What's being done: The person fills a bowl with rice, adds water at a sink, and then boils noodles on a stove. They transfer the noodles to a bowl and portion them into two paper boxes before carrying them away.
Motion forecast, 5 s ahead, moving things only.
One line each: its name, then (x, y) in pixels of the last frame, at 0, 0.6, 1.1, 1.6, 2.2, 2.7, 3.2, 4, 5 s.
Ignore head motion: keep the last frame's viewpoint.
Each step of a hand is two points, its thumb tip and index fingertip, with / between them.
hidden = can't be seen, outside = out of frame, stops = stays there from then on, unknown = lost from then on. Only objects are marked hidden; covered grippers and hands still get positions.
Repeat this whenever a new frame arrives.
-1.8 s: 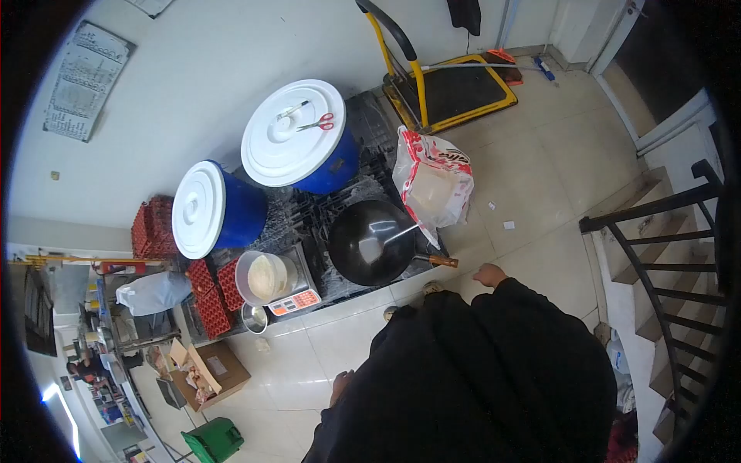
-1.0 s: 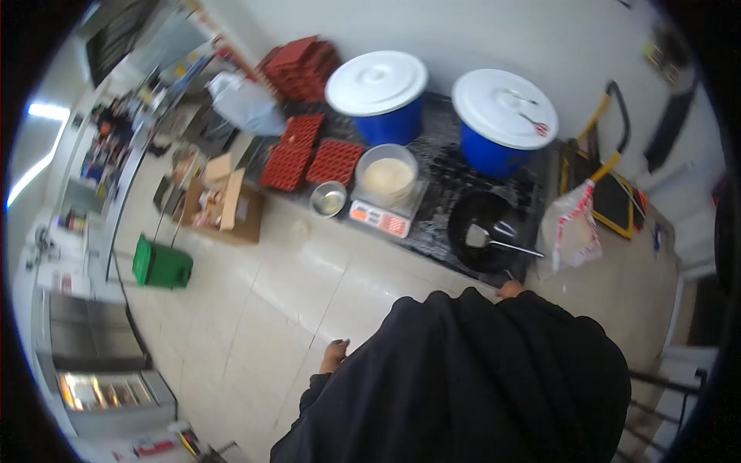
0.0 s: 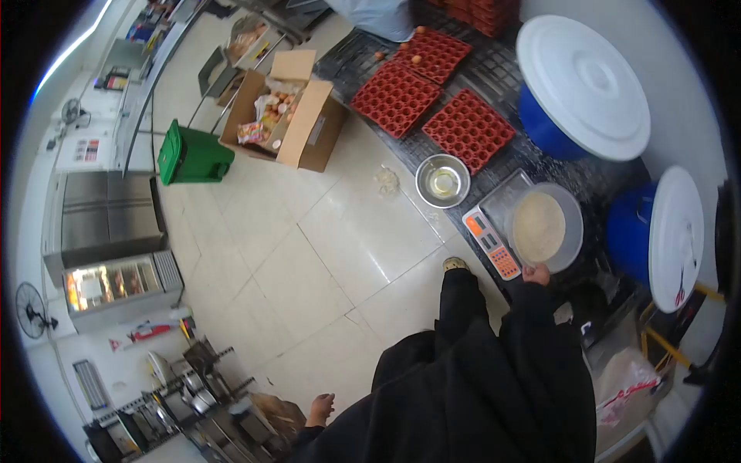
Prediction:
translucent plastic bowl of rice: (544, 228) (498, 239) (287, 319) (242, 405) outside outside outside (238, 461) (238, 461)
left hand: (334, 394)/(332, 395) (353, 410)/(354, 411) (329, 433)/(336, 433) (357, 462)/(364, 461) outside outside outside outside outside
right hand: (525, 267)/(534, 263) (493, 274)/(501, 276) (287, 322)/(292, 324) (235, 394)/(237, 395) (223, 456)/(223, 455) outside outside (230, 453)/(231, 453) outside

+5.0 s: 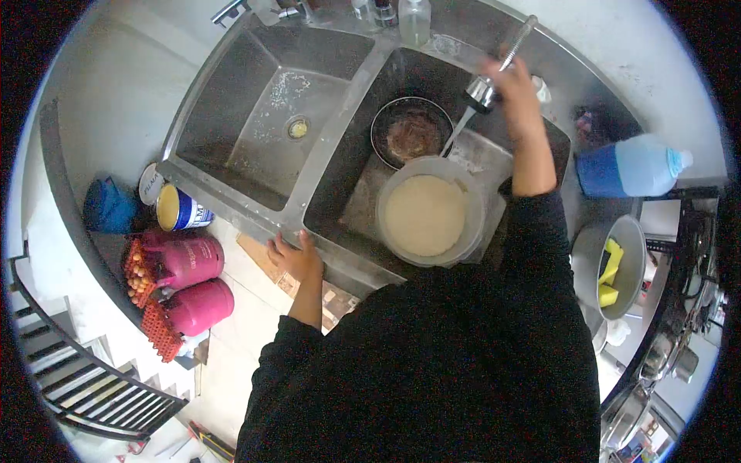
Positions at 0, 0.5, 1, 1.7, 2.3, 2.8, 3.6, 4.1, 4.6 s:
chrome faucet with spray head: (496, 72) (514, 75) (514, 75) (514, 75) hidden hidden hidden hidden hidden
left hand: (303, 231)/(276, 234) (304, 235)/(273, 236) (298, 278)/(271, 260) (428, 441)/(434, 431) (477, 433)/(479, 425) unknown
right hand: (504, 66)/(505, 55) (532, 175)/(532, 163) (419, 413)/(423, 410) outside outside outside outside unknown

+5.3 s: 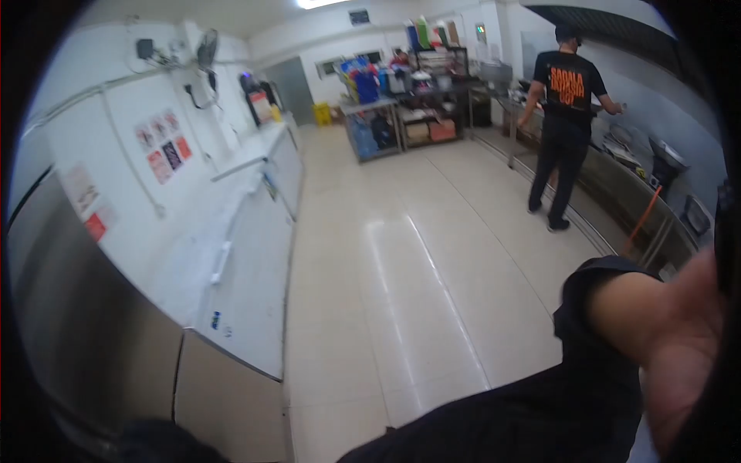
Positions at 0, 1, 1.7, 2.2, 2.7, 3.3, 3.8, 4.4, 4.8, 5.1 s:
metal spoon: hidden hidden hidden hidden (500, 67) (515, 70) (522, 71) (521, 71) (534, 72) (539, 77)

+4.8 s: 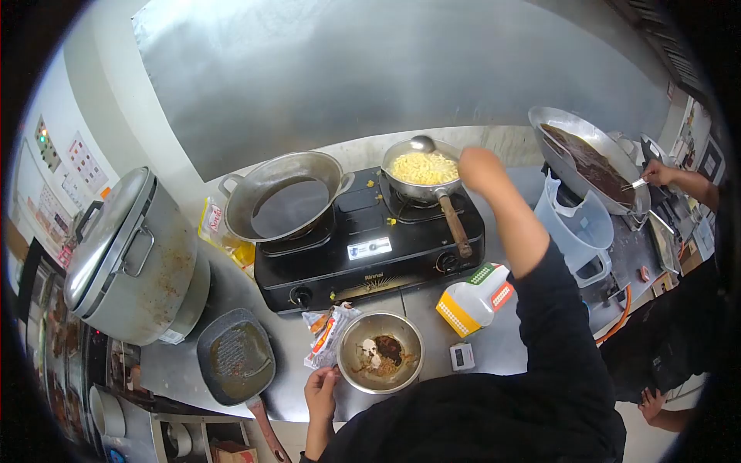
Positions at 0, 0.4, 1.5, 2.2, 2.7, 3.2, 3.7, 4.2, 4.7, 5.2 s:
metal spoon: (434, 148) (444, 158) (438, 158) (435, 152) (451, 153) (488, 183) (464, 284) (451, 302) (495, 307) (555, 292)
left hand: (332, 373)/(332, 370) (332, 373)/(333, 371) (319, 373)/(321, 373) (309, 378)/(311, 379) (300, 375)/(302, 375) (313, 366)/(316, 367) (309, 380)/(311, 379) (306, 374)/(309, 374) (422, 226)/(421, 236) (463, 222)/(457, 227)
right hand: (465, 167)/(464, 170) (458, 157)/(459, 157) (449, 154)/(450, 154) (448, 143)/(446, 142) (467, 153)/(465, 153) (493, 197)/(494, 197) (461, 259)/(471, 261) (456, 271)/(456, 268) (474, 289)/(483, 290) (534, 303)/(534, 312)

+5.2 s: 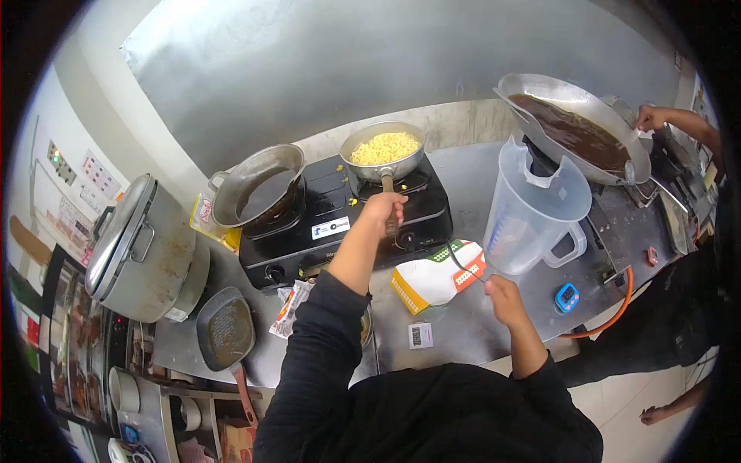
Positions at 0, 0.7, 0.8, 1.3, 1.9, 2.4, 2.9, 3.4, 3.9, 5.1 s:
metal spoon: (465, 269) (368, 222) (361, 260) (293, 356) (296, 313) (346, 296) (265, 299) (300, 321) (293, 338) (307, 270)
saucepan with wooden handle: (383, 152) (339, 250) (328, 280) (286, 336) (261, 342) (261, 342) (266, 334) (264, 330) (266, 330) (258, 331)
yellow noodles: (384, 149) (342, 266) (331, 296) (291, 347) (272, 343) (285, 336) (282, 334) (284, 338) (286, 343) (292, 336)
left hand: (406, 198)/(398, 202) (321, 368)/(313, 365) (310, 397)/(302, 392) (288, 436)/(282, 432) (269, 435)/(263, 431) (267, 432)/(261, 427) (273, 424)/(267, 421) stops
right hand: (482, 283)/(488, 292) (401, 223)/(403, 216) (376, 252)/(378, 243) (301, 349)/(309, 341) (308, 305)/(315, 305) (360, 288)/(366, 289) (291, 283)/(290, 280) (305, 318)/(305, 314) (297, 337)/(299, 330) (332, 257)/(327, 256)

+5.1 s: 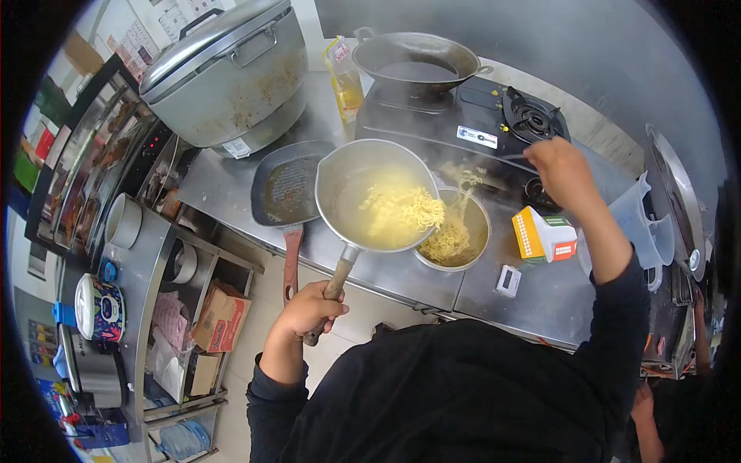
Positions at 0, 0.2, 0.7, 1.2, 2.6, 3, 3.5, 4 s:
metal spoon: (498, 160) (442, 162) (419, 196) (444, 220) (488, 181) (480, 197) (474, 180) (473, 192)
saucepan with wooden handle: (376, 196) (382, 199) (383, 199) (391, 200) (375, 194) (373, 195) (368, 194) (363, 192)
yellow noodles: (418, 218) (417, 219) (422, 226) (434, 235) (449, 237) stops
right hand: (536, 163)/(529, 159) (489, 146)/(484, 144) (445, 182)/(441, 179) (464, 210)/(467, 206) (526, 190)/(532, 186) (501, 198)/(509, 195) (508, 189)/(514, 187) (491, 192)/(495, 189)

